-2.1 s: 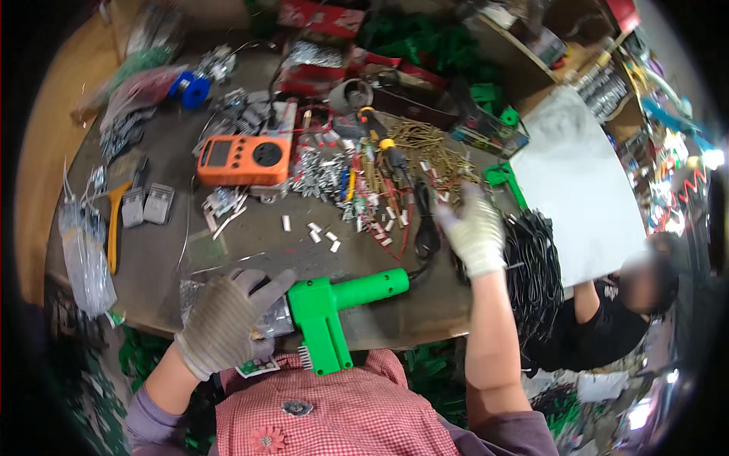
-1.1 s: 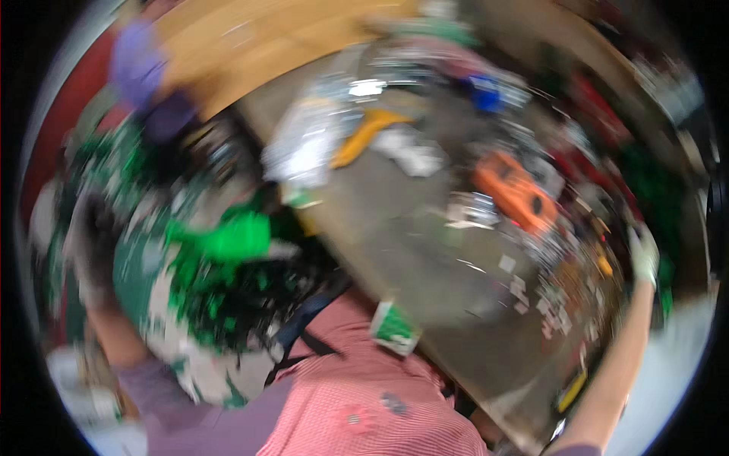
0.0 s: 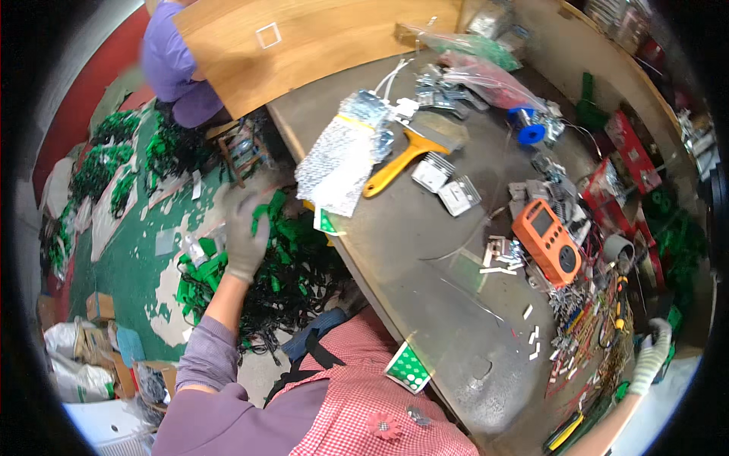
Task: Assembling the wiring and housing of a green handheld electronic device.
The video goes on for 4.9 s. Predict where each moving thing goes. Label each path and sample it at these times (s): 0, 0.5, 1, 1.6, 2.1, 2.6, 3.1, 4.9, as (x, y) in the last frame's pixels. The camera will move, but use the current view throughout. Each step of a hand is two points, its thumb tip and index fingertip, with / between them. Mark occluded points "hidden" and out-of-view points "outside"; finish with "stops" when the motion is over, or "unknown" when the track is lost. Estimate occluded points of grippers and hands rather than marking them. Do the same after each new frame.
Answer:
bubble-wrapped heating element: (342, 157) (420, 168) (450, 363) (448, 358) (445, 356) (451, 361) (454, 361) (465, 379)
black plastic ring: hidden (589, 394) (529, 417) (520, 406) (516, 402) (505, 398) (498, 395) hidden
left hand: (264, 216)/(262, 196) (427, 184)/(426, 123) (446, 398)/(511, 361) (442, 388)/(491, 354) (434, 387)/(489, 356) (441, 395)/(496, 364) (443, 392)/(493, 363) (486, 437)/(561, 384)
right hand: (648, 339)/(654, 323) (584, 400)/(595, 389) (497, 428)/(534, 401) (473, 419)/(541, 377) (476, 414)/(539, 366) (458, 414)/(514, 362) (456, 407)/(501, 370) (552, 455)/(608, 385)

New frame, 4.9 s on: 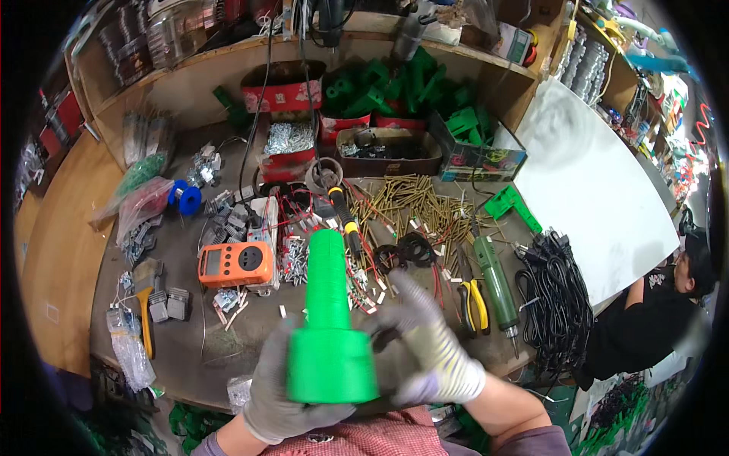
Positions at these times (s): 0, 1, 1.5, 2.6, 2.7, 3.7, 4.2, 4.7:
bubble-wrapped heating element: (256, 393) (256, 393) (256, 393) (256, 393) (256, 393) (277, 393) stops
green housing half with ribbed handle: (330, 342) (274, 346) (303, 325) (304, 344) (303, 342) (365, 378) (359, 365) (351, 368)
long brass screw: hidden hidden (323, 338) (308, 355) (305, 354) hidden hidden hidden
left hand: (350, 418)/(331, 338) (238, 381)/(261, 321) (295, 358)/(280, 330) (301, 371)/(276, 338) (299, 370)/(273, 336) (334, 410)/(323, 338) stops
right hand: (394, 395)/(392, 278) (393, 215)/(395, 207) (348, 332)/(334, 321) (332, 360)/(334, 344) (331, 364)/(332, 349) (408, 399)/(387, 371) (405, 380)/(381, 360) (394, 380)/(368, 365)

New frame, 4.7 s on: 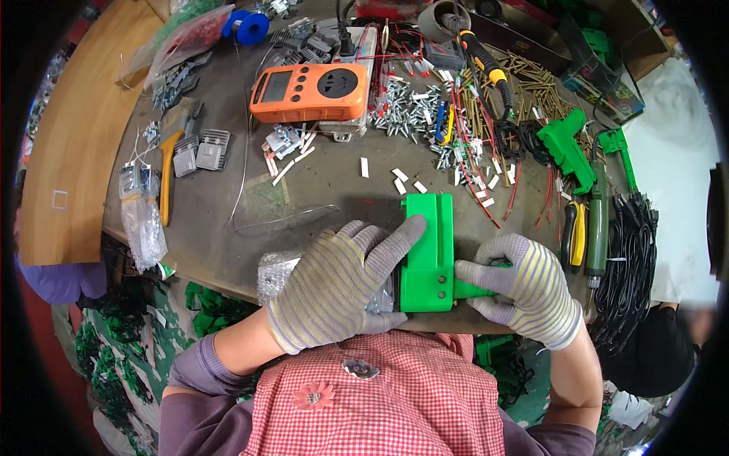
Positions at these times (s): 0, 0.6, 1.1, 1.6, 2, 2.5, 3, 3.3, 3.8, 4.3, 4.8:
black plastic ring: (398, 287) (384, 290) (381, 289) (381, 290) (383, 290) (386, 288) (388, 293) (387, 293) (378, 288) (385, 289) (385, 289)
green housing half with ribbed handle: (433, 268) (423, 275) (415, 275) (415, 275) (419, 273) (420, 273) (427, 273) (425, 272) (412, 269) (422, 271) (422, 271)
olive green electric screwdriver: (597, 228) (597, 217) (578, 261) (562, 264) (560, 264) (558, 259) (554, 252) (553, 250) (557, 294) (553, 291) (559, 292)
left hand: (395, 320)/(414, 217) (396, 320)/(443, 211) (397, 318)/(442, 210) (398, 319)/(441, 214) (395, 317)/(445, 213) (399, 320)/(428, 207) (389, 319)/(381, 264) (391, 318)/(381, 264) (381, 317)/(377, 257) stops
right hand: (476, 297)/(457, 270) (589, 239)/(610, 216) (643, 252)/(622, 217) (629, 255)/(606, 226) (627, 257)/(605, 226) (625, 246)/(600, 219) (610, 225)/(600, 213) (605, 227)/(596, 211) (619, 280)/(603, 263) (616, 269)/(597, 255) (619, 274)/(602, 260)

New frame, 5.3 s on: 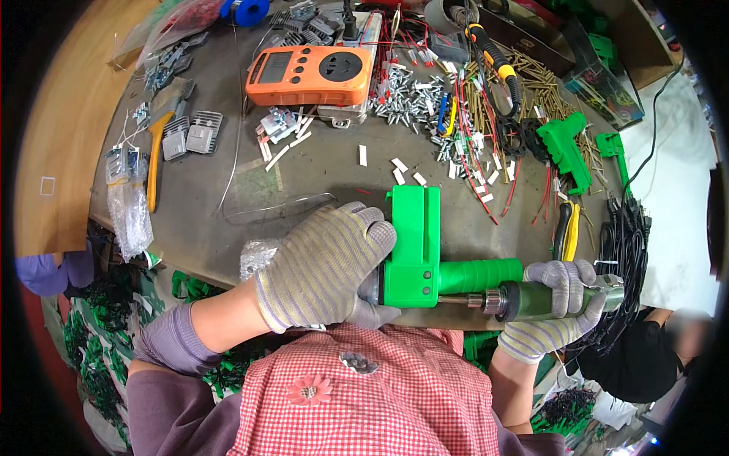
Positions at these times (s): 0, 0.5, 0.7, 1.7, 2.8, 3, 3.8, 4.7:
black plastic ring: (382, 283) (378, 278) (379, 277) hidden hidden (385, 266) stops
olive green electric screwdriver: (552, 298) (599, 256) (602, 191) (597, 203) stops
red wire leads with green LED: hidden (541, 200) (541, 200) (555, 211) (591, 291) (611, 285) (599, 276) (595, 268)
left hand: (390, 305)/(379, 248) (381, 307)/(372, 243) (341, 301)/(343, 228) (464, 246)/(475, 206) (438, 314)/(446, 280) (525, 201)/(521, 195) (456, 157)/(456, 149) (401, 42)/(407, 40)
right hand: (610, 288)/(595, 284) (638, 249)/(620, 211) (589, 212)/(620, 180) (558, 190)/(566, 164) (565, 283)/(567, 265) (596, 270)/(601, 261) (580, 259)/(584, 254) (572, 254)/(580, 250)

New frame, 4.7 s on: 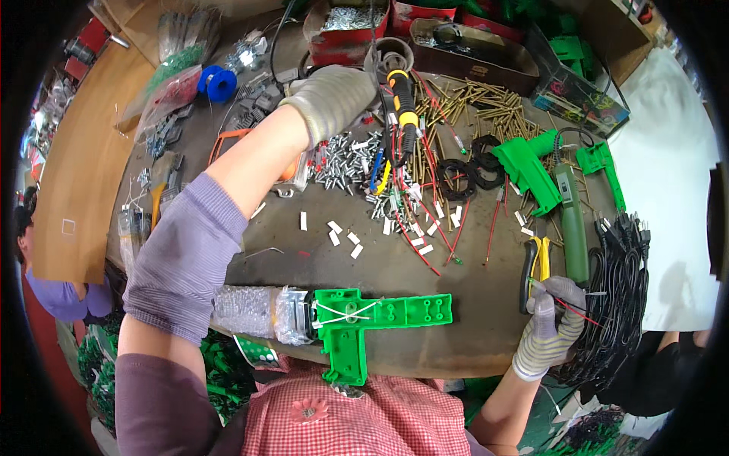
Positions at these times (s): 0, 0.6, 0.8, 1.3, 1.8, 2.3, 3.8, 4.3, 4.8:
bubble-wrapped heating element: (257, 312) (257, 312) (257, 312) (257, 312) (257, 312) (257, 312) (258, 336) (255, 340) (266, 316)
green housing half with ribbed handle: (351, 317) (351, 317) (351, 317) (351, 317) (351, 317) (351, 317) (345, 355) (339, 360) (321, 360)
red wire leads with green LED: (566, 306) (418, 289) (393, 289) (399, 309) (353, 316) (353, 316) (395, 364) (397, 328) (367, 292)
black plastic ring: hidden hidden hidden (364, 266) (379, 255) (366, 261) stops
left hand: (345, 98)/(352, 95) (357, 137)/(361, 134) (323, 228)/(327, 213) (327, 245)/(332, 215) (343, 262)/(361, 195) (272, 341)/(291, 307) (307, 345)/(325, 319) (304, 350)/(323, 324) (298, 345)/(310, 287)
right hand: (538, 293)/(549, 287) (379, 308)/(386, 297) (370, 308)/(371, 295) (378, 320)/(378, 306) (373, 274)/(362, 246) (485, 260)/(495, 257) (385, 348)/(364, 309) (369, 357)/(366, 317) (372, 328)/(396, 268)

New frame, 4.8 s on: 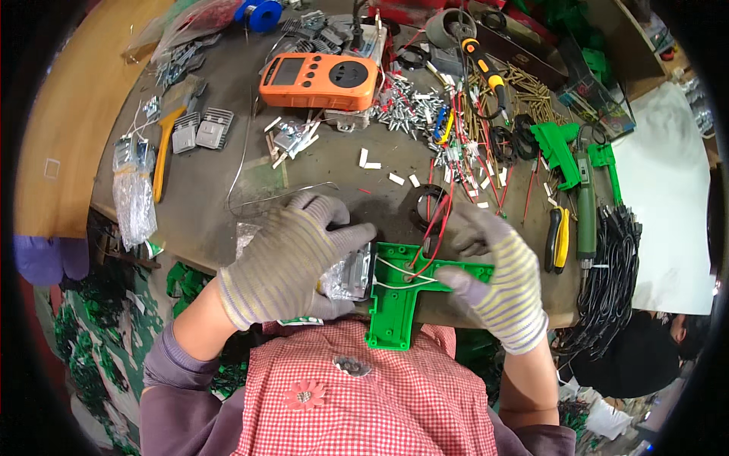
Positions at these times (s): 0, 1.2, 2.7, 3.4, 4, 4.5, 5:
red wire leads with green LED: (433, 237) (439, 234) (410, 227) (433, 234) (436, 231) (443, 242) (443, 241)
left hand: (340, 298)/(368, 231) (398, 270)/(398, 252) (387, 252)/(385, 239) (404, 271)/(400, 255) (399, 282)/(396, 264) (400, 283)/(399, 265) (408, 278)/(393, 266)
right hand: (438, 274)/(463, 215) (421, 266)/(426, 249) (386, 267)/(396, 259) (427, 275)/(426, 254) (431, 285)/(444, 281) (426, 295)/(431, 298) (494, 185)/(497, 178)

